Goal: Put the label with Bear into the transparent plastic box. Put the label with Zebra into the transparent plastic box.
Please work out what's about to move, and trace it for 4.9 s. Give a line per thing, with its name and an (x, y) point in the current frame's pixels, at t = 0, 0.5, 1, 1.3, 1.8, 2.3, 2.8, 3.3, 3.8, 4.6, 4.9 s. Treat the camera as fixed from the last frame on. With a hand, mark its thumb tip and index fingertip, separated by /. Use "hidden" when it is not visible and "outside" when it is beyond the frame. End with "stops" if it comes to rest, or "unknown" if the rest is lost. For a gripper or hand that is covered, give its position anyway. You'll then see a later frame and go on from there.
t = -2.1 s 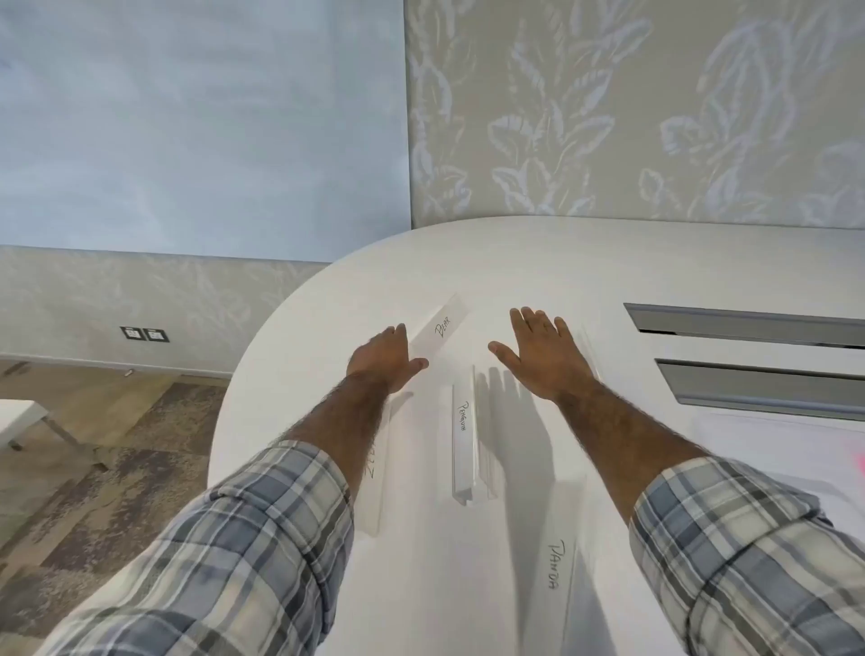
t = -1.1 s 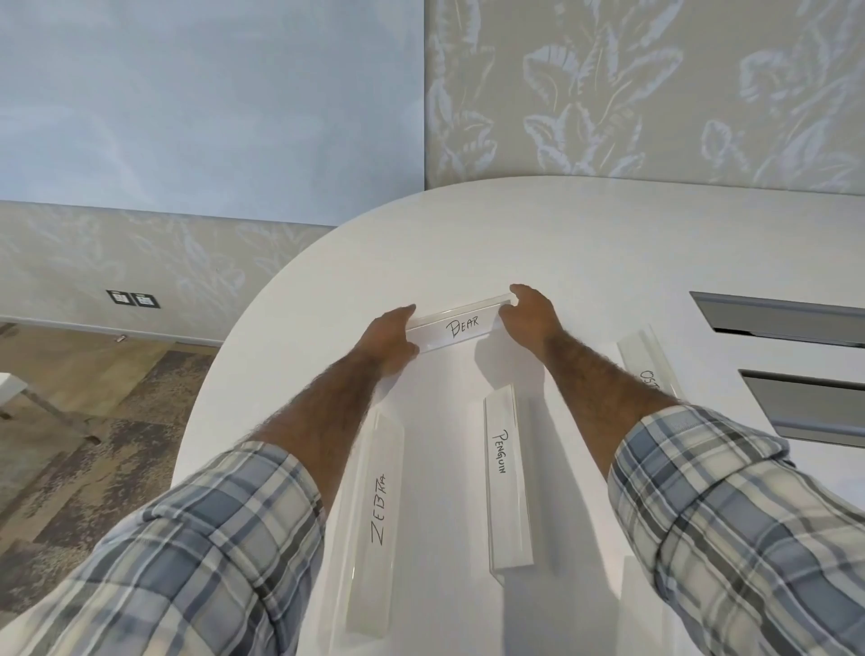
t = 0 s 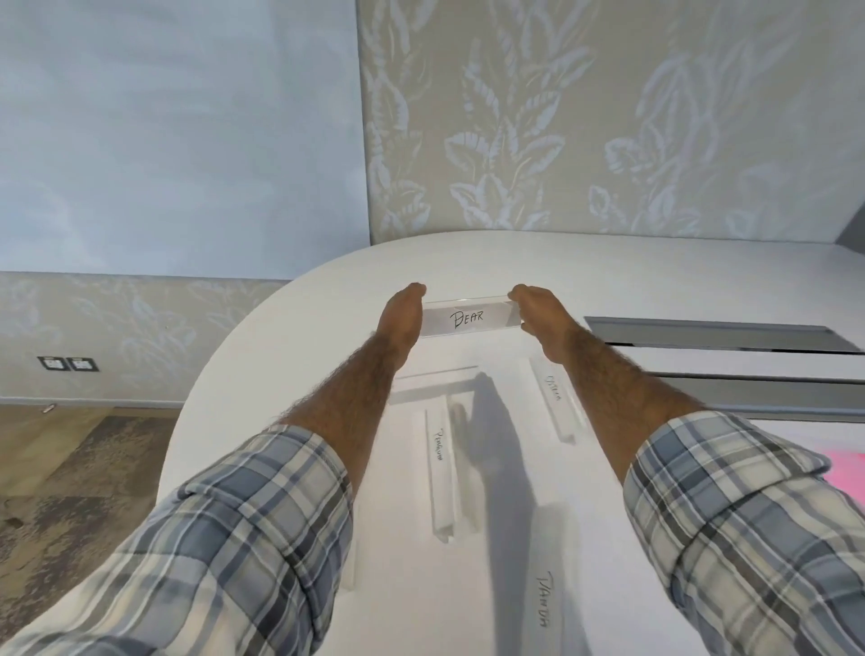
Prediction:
Bear name label: (468, 317) (700, 352) (809, 438) (817, 455) (766, 481) (744, 492) (734, 497) (728, 496) (723, 488) stops
Zebra name label: (351, 557) (351, 557) (351, 557) (351, 557) (351, 557) (351, 557) (351, 557) (351, 557) (351, 557) (351, 557) (343, 505)
left hand: (430, 292)/(431, 295) (638, 363)/(623, 342) (785, 447)/(756, 413) (797, 466)/(780, 440) (753, 483)/(752, 464) (735, 485)/(728, 465) (713, 485)/(707, 476) (751, 490)/(731, 470) (736, 439)/(706, 420) (365, 550)/(277, 521) (350, 551)/(304, 529)
right hand: (518, 295)/(519, 301) (782, 347)/(769, 344) outside outside/(858, 446) (827, 497)/(799, 460) (794, 502)/(781, 478) (785, 502)/(776, 480) (780, 499)/(792, 473) (773, 450)/(783, 445) (425, 473)/(402, 412) (386, 454)/(342, 419)

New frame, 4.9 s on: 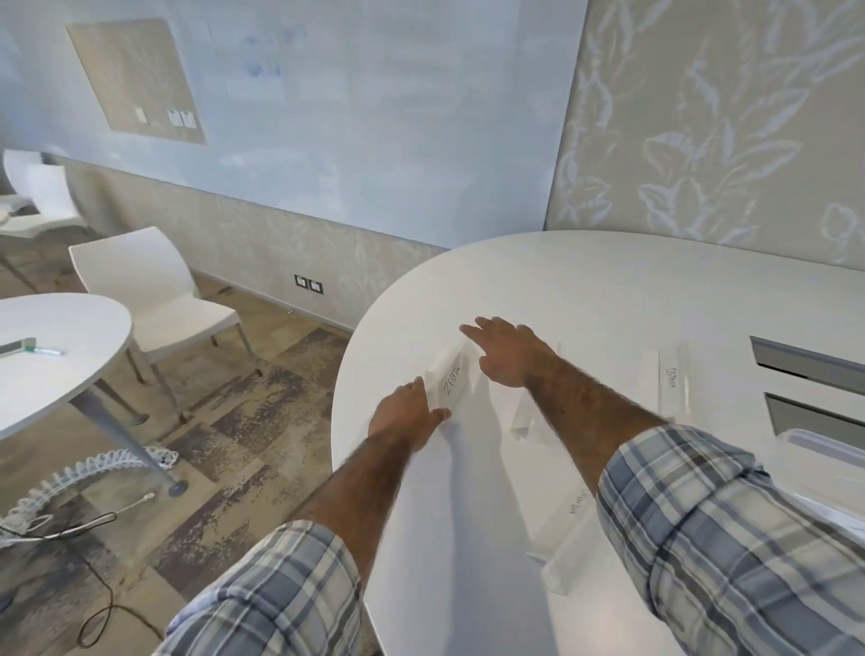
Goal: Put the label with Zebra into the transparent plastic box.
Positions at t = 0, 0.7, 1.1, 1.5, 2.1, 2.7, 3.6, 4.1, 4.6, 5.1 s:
Zebra name label: (450, 379) (443, 375) (444, 375) (467, 356) (677, 351) outside outside outside (857, 539) outside
left hand: (446, 408)/(421, 387) (418, 397)/(415, 368) (411, 391)/(411, 369) (434, 371)/(437, 348) (635, 365)/(647, 343) (853, 451)/outside (813, 487)/(826, 459) (806, 482)/(810, 480) (792, 490)/(796, 487) (835, 505)/(831, 479)
right hand: (489, 355)/(466, 323) (479, 360)/(473, 339) (485, 358)/(480, 342) (515, 344)/(509, 326) (743, 381)/(741, 343) outside outside outside outside outside

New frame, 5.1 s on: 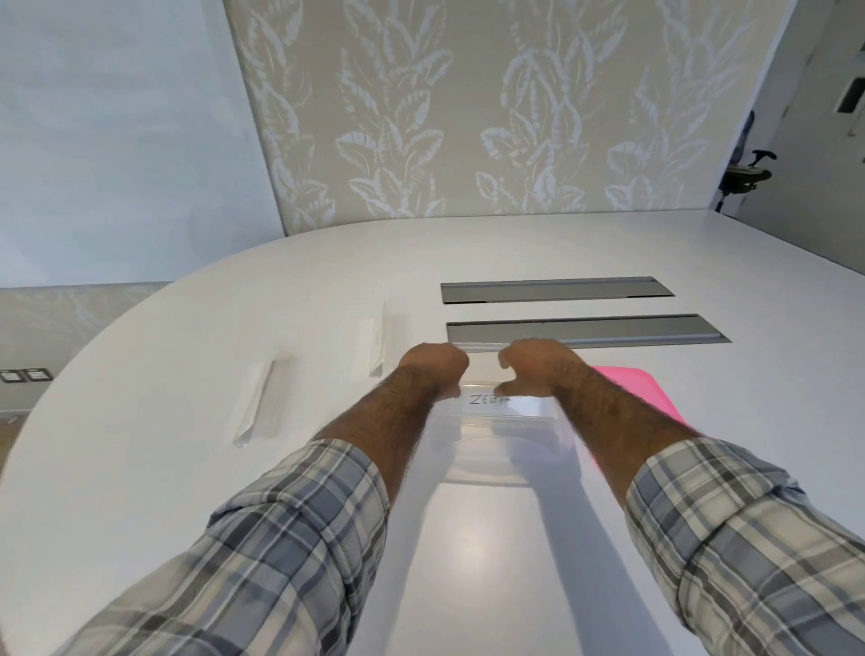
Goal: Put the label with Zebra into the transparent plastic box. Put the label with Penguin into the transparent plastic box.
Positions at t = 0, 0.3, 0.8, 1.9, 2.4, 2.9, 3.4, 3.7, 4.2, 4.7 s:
Penguin name label: (255, 399) (255, 399) (255, 399) (235, 387) (236, 384) (216, 379) (222, 342) (289, 336) (450, 377) (484, 391)
left hand: (453, 385)/(453, 368) (408, 343)/(397, 349) (194, 354)/(220, 339) (223, 366)/(261, 343) (226, 375)/(250, 364) (207, 373)/(228, 364) (227, 338)/(246, 326) (291, 332)/(307, 316) (425, 368)/(432, 340) (452, 383)/(456, 357)
right hand: (493, 387)/(505, 364) (449, 357)/(464, 344) (282, 360)/(312, 347) (235, 417)/(267, 395) (272, 408)/(284, 385) (270, 394)/(274, 376) (295, 350)/(301, 335) (368, 341)/(371, 327) (509, 373)/(502, 340) (530, 388)/(522, 355)

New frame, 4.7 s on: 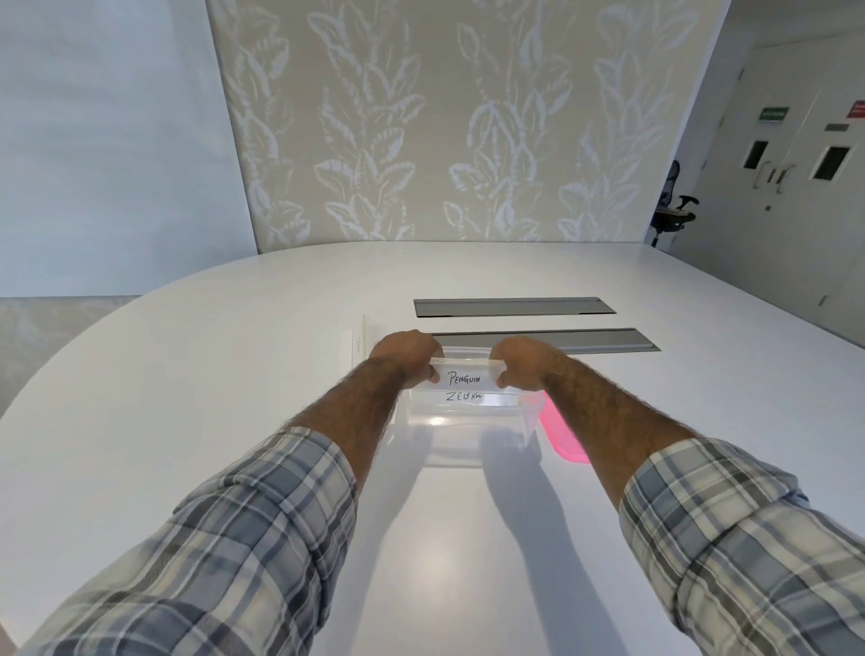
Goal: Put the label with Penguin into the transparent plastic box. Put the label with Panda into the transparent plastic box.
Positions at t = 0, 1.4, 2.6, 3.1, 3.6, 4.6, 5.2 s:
Penguin name label: (465, 377) (466, 416) (462, 422) stops
Panda name label: (277, 480) (277, 480) (277, 480) (277, 480) (277, 480) (303, 467) (307, 455)
left hand: (434, 377)/(437, 355) (438, 414)/(437, 397) (436, 344)/(422, 355) (310, 368)/(311, 354) (242, 417)/(292, 386) (274, 438)/(301, 427) (256, 455)/(283, 429)
right hand: (501, 381)/(493, 355) (498, 417)/(508, 406) (479, 370)/(491, 365) (383, 370)/(388, 335) (312, 410)/(338, 384) (305, 465)/(322, 455) (351, 449)/(347, 445)

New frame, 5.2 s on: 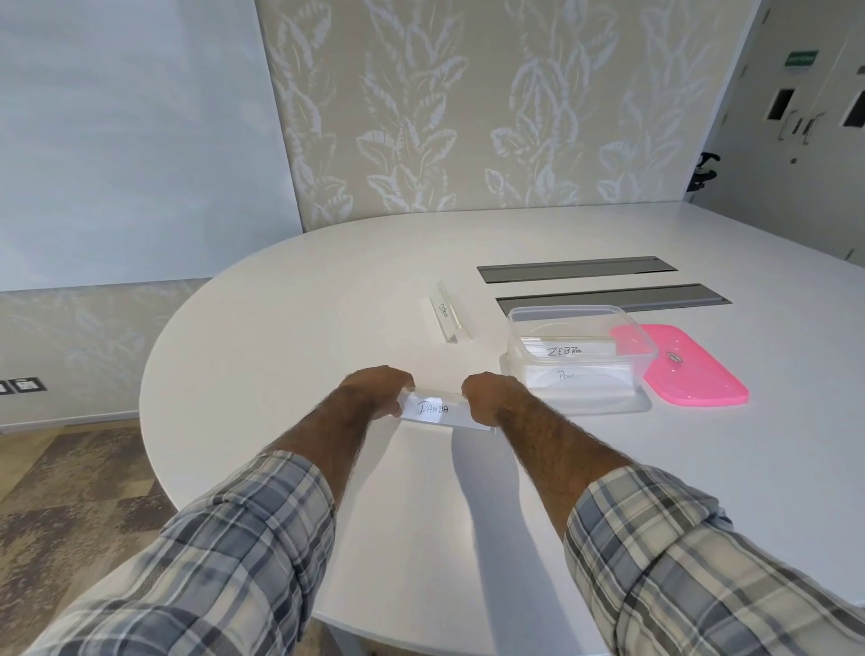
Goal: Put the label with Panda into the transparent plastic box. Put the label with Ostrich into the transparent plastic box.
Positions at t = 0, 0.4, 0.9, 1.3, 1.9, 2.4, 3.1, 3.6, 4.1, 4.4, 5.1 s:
Panda name label: (439, 410) (436, 407) (437, 399) (471, 344) (585, 318) (595, 328) (587, 354) (585, 367) (591, 368) (586, 361) (586, 361)
left hand: (393, 411)/(408, 388) (401, 409)/(413, 385) (403, 398)/(415, 380) (440, 347)/(450, 329) (553, 321)/(553, 300) (561, 329)/(561, 310) (552, 355)/(553, 342) (547, 361)/(547, 353) (551, 370)/(547, 355) (559, 357)/(553, 352) (450, 289)/(449, 277)
right hand: (486, 401)/(476, 399) (465, 409)/(464, 391) (468, 405)/(467, 380) (506, 350)/(504, 328) (617, 326)/(611, 305) (623, 335)/(613, 311) (613, 360)/(611, 349) (609, 371)/(603, 354) (613, 371)/(615, 356) (614, 365)/(616, 354) (517, 298)/(531, 291)

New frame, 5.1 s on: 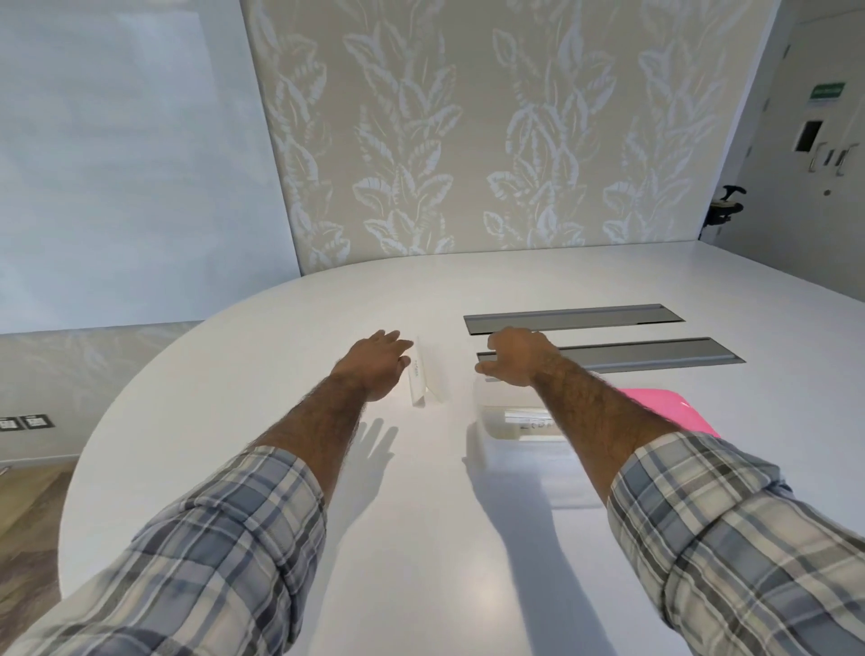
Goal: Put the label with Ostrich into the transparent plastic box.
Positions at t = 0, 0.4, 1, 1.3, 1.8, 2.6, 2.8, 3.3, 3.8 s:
Ostrich name label: (418, 372) (418, 372) (408, 362) (402, 368) (402, 377) (398, 380) (395, 369) (446, 342) (536, 350)
left hand: (401, 354)/(406, 339) (367, 352)/(374, 335) (361, 368)/(372, 346) (365, 364)/(378, 338) (373, 373)/(385, 345) (367, 376)/(377, 362) (363, 364)/(374, 348) (409, 344)/(417, 329) (505, 357)/(505, 337)
right hand: (474, 366)/(494, 355) (415, 370)/(436, 367) (409, 384)/(422, 378) (418, 389)/(426, 376) (427, 389)/(423, 373) (420, 385)/(417, 370) (419, 374)/(414, 358) (476, 352)/(468, 334) (578, 356)/(563, 334)

